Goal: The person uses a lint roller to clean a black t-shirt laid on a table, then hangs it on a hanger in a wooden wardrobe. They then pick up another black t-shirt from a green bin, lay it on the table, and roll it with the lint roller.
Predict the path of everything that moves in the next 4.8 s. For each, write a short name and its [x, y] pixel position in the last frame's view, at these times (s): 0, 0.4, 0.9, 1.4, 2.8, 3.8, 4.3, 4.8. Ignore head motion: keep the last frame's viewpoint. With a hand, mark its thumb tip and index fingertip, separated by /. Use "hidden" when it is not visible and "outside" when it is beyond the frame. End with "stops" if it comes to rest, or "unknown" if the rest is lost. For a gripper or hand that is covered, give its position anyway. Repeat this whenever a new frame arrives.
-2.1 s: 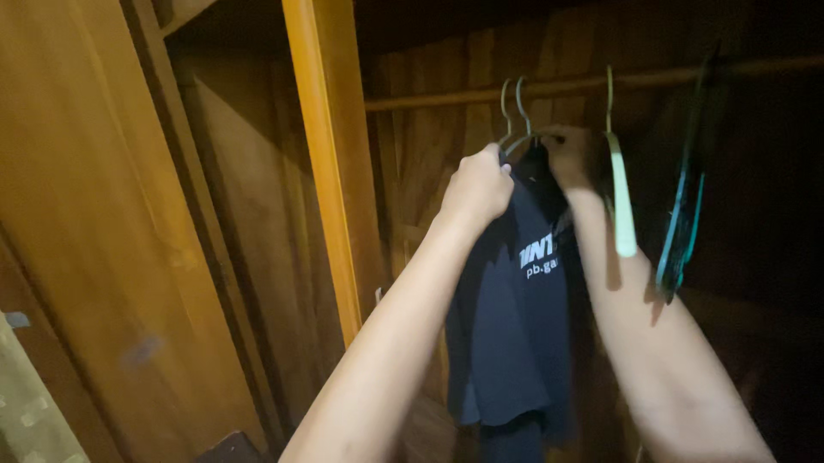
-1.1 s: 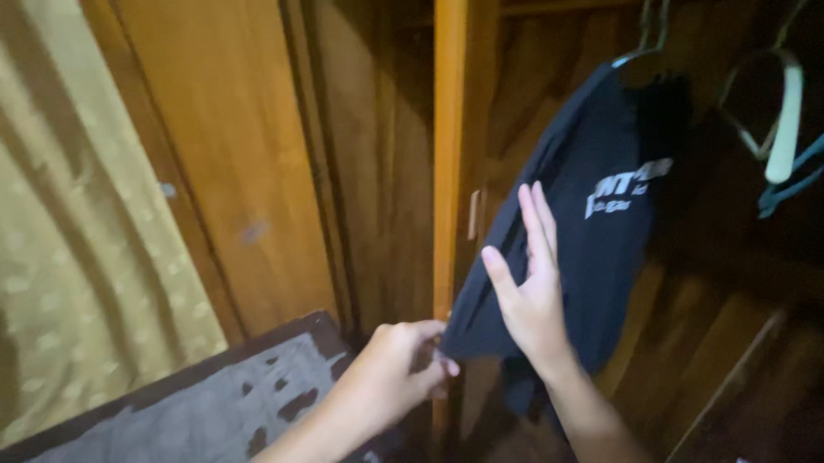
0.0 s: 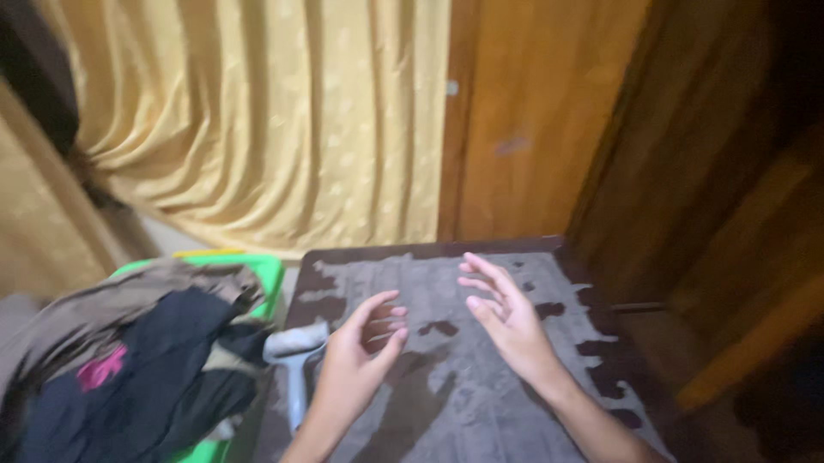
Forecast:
black t-shirt with purple and pink print: [135, 379] [135, 379] [135, 379] [135, 379] [135, 379] [179, 357] [346, 424] [478, 361]
left hand: [402, 335]/[395, 296] [381, 363]/[369, 334] [380, 368]/[367, 338] [210, 379]/[183, 359] [129, 378]/[89, 362] [95, 378]/[63, 368] [221, 400]/[193, 347] [442, 352]/[467, 337]
right hand: [470, 302]/[470, 259] [436, 338]/[431, 307] [430, 364]/[422, 332] [352, 364]/[338, 331] [190, 381]/[169, 367] [277, 283]/[247, 292] [341, 303]/[330, 280] [467, 335]/[452, 284]

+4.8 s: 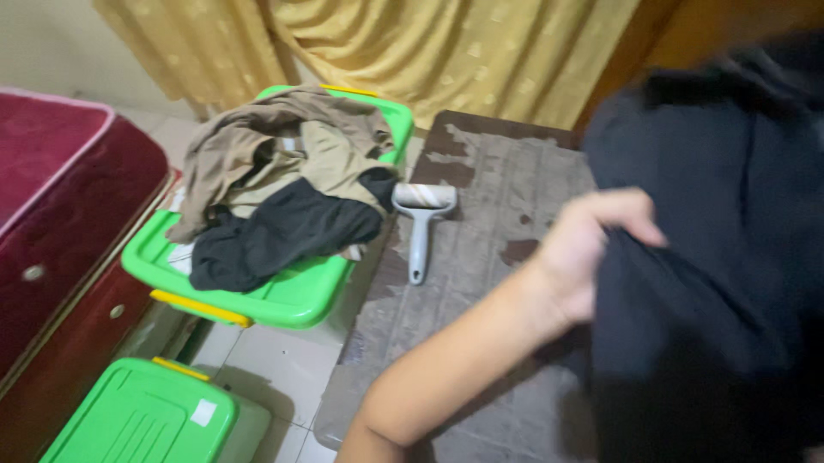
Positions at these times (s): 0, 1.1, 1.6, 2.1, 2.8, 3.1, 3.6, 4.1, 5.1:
black t-shirt with purple and pink print: [715, 257] [751, 261] [630, 281] [629, 291] [748, 290] [733, 276] [642, 239] [622, 253] [631, 226]
left hand: [650, 241]/[686, 235] [623, 264]/[652, 219] [500, 186]/[510, 147] [546, 242]/[560, 230] [662, 192]/[665, 205] [670, 231]/[675, 221] [563, 149]/[569, 142] [562, 163]/[559, 152] [533, 154]/[529, 145]
right hand: [672, 237]/[666, 179] outside [769, 261]/[806, 222] [638, 270]/[625, 217] [782, 224]/[793, 209] [752, 219]/[771, 195] [690, 265]/[662, 236] [655, 258]/[649, 236] [752, 198]/[749, 179]

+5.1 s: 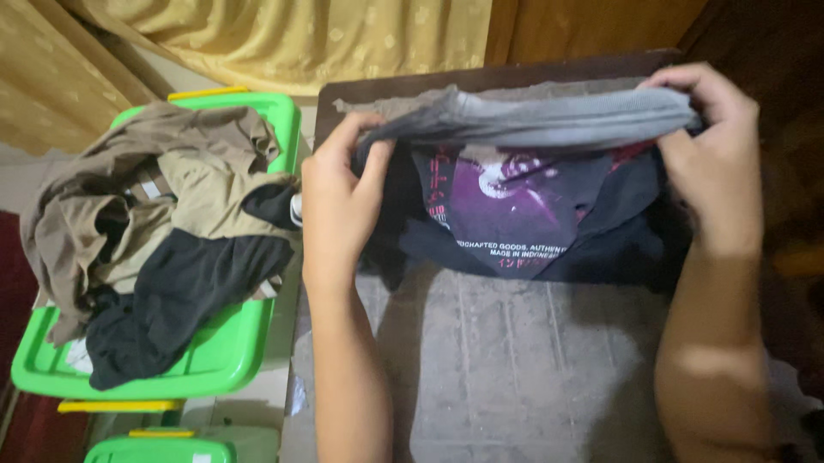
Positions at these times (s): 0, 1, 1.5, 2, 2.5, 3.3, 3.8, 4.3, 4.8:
black t-shirt with purple and pink print: [521, 199] [534, 228] [528, 377] [521, 232] [504, 213] [501, 213] [513, 250] [522, 271] [509, 268]
left hand: [388, 138]/[382, 125] [409, 161]/[406, 165] [366, 366]/[356, 362] [423, 150]/[379, 130] [467, 263]/[477, 268] [465, 297]/[435, 207] [408, 340]/[415, 305] [585, 241]/[573, 191] [573, 255]/[556, 196]
right hand: [653, 115]/[645, 94] [654, 167]/[635, 130] [749, 427]/[729, 402] [605, 140]/[608, 99] [587, 263]/[584, 237] [557, 291]/[536, 263] [674, 389]/[626, 357] [658, 195]/[662, 174] [652, 188]/[670, 163]

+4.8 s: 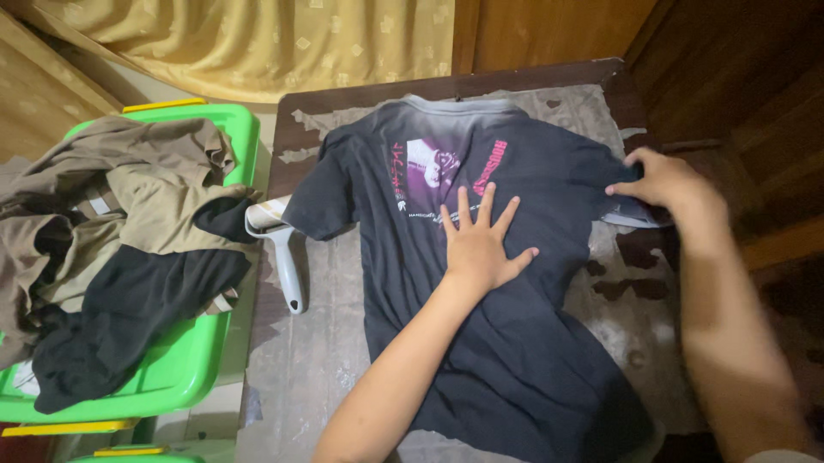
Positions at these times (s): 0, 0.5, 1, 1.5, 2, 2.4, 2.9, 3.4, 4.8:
black t-shirt with purple and pink print: [476, 270] [475, 275] [469, 271] [466, 272] [465, 257] [477, 249] [481, 232] [469, 239] [465, 241]
left hand: [534, 254]/[515, 197] [536, 269]/[500, 201] [528, 285]/[496, 209] [514, 160]/[507, 128] [520, 131]/[498, 93] [522, 113]/[501, 78] [460, 94]/[447, 62] [324, 169]/[321, 150] [417, 364]/[408, 328]
right hand: [609, 186]/[626, 162] [632, 134]/[649, 105] [628, 168]/[632, 164] [604, 167]/[614, 135] [581, 154]/[610, 118] [591, 147]/[604, 111] [599, 138]/[618, 112] [606, 138]/[633, 118] [574, 288]/[589, 277]

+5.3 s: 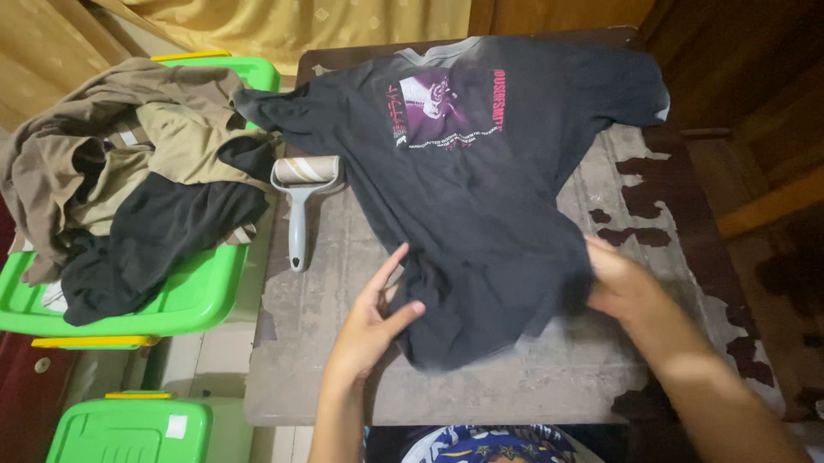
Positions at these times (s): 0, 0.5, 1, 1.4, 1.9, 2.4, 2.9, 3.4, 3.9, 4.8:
black t-shirt with purple and pink print: [470, 199] [489, 215] [503, 229] [496, 229] [494, 226] [473, 214] [456, 224] [480, 235] [474, 235] [475, 245]
left hand: [419, 307]/[402, 247] [333, 308]/[330, 275] [451, 262]/[441, 214] [498, 232]/[484, 174] [450, 104]/[432, 72] [408, 92]/[379, 61] [387, 107]/[356, 77] [497, 158]/[468, 106] [479, 153]/[453, 116] [541, 142]/[518, 92]
right hand: [568, 271]/[544, 233] [681, 277]/[672, 243] [597, 181]/[624, 130] [538, 182]/[552, 141] [541, 104]/[560, 79] [522, 100]/[553, 68] [496, 115]/[523, 80] [542, 134]/[576, 91] [527, 163]/[560, 117] [576, 113]/[580, 84]

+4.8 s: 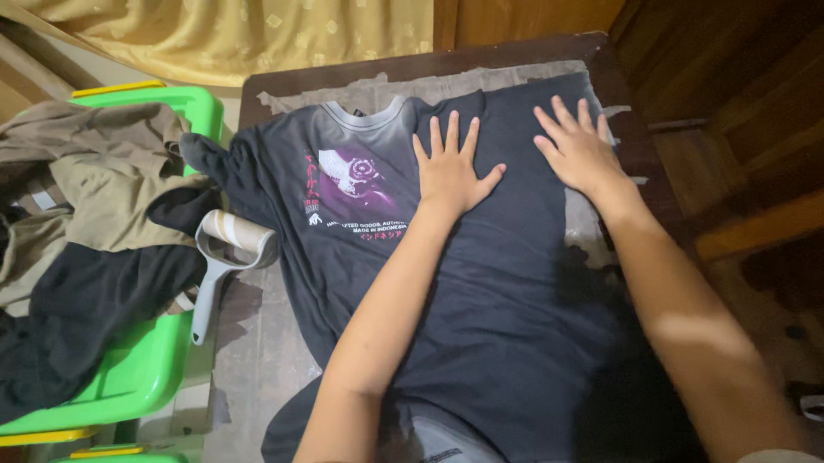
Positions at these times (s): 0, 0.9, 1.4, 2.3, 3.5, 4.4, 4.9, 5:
gray lint roller: [223, 262] [223, 262] [203, 291] [398, 209] [523, 112] [547, 157] [535, 112] [543, 136]
left hand: [501, 169]/[473, 117] [357, 203]/[342, 162] [224, 306]/[197, 274] [428, 274]/[394, 209] [494, 166]/[477, 128] stops
right hand: [536, 137]/[538, 105] [549, 147]/[549, 124] [426, 239]/[408, 206] [421, 227]/[406, 207] [528, 131]/[526, 105] [555, 183]/[549, 156] [538, 129]/[538, 106] [549, 157]/[546, 131]

